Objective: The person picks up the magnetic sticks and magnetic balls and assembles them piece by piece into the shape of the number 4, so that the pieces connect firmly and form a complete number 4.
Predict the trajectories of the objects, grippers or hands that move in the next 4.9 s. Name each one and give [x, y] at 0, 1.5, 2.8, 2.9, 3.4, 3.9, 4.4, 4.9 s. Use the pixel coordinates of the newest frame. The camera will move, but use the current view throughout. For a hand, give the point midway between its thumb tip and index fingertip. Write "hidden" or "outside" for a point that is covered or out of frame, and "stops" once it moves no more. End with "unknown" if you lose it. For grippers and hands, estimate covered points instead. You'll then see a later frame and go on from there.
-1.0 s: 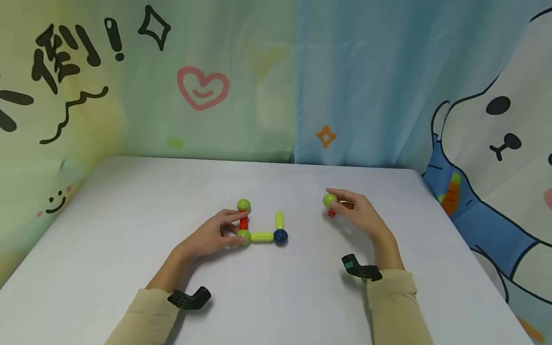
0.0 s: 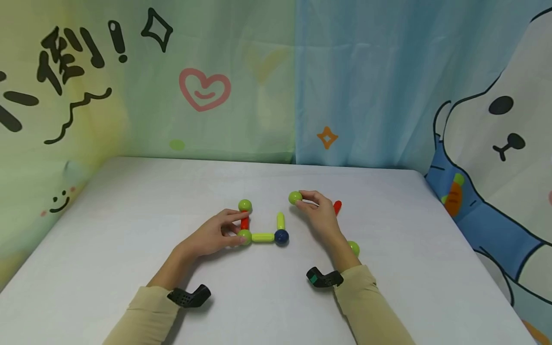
green magnetic ball: [295, 197] [282, 204] stops
right hand: [303, 196] [289, 202] [289, 201] [288, 201] [291, 199] [293, 198] [286, 207] [288, 205]

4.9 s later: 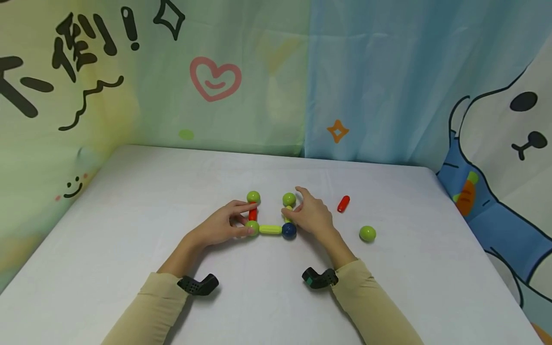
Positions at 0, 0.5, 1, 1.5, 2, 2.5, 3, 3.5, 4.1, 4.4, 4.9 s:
right hand: [296, 199] [297, 198] [297, 193] [296, 195] [322, 183] [357, 190] [352, 199] [349, 202] [348, 202] [348, 202] [342, 198]

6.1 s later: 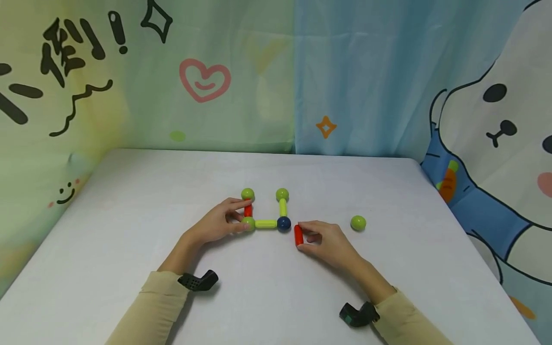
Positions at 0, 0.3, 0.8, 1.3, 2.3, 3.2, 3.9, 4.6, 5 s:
red magnetic stick: [298, 235] [298, 237] [291, 241] [286, 242] [285, 238] stops
right hand: [304, 234] [303, 236] [296, 241] [293, 241] [294, 241] [293, 241] [326, 213] [360, 221] [361, 221]

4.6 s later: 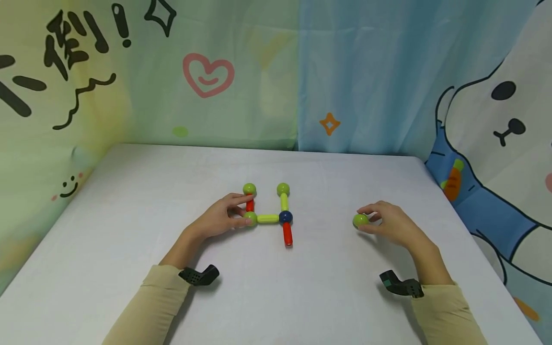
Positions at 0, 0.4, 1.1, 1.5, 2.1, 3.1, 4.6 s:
green magnetic ball: [361, 221] [360, 221] [360, 221] [351, 224] [329, 233] [305, 250] [291, 252]
right hand: [363, 219] [364, 220] [364, 219] [355, 221] [333, 231] [311, 250] [298, 254]

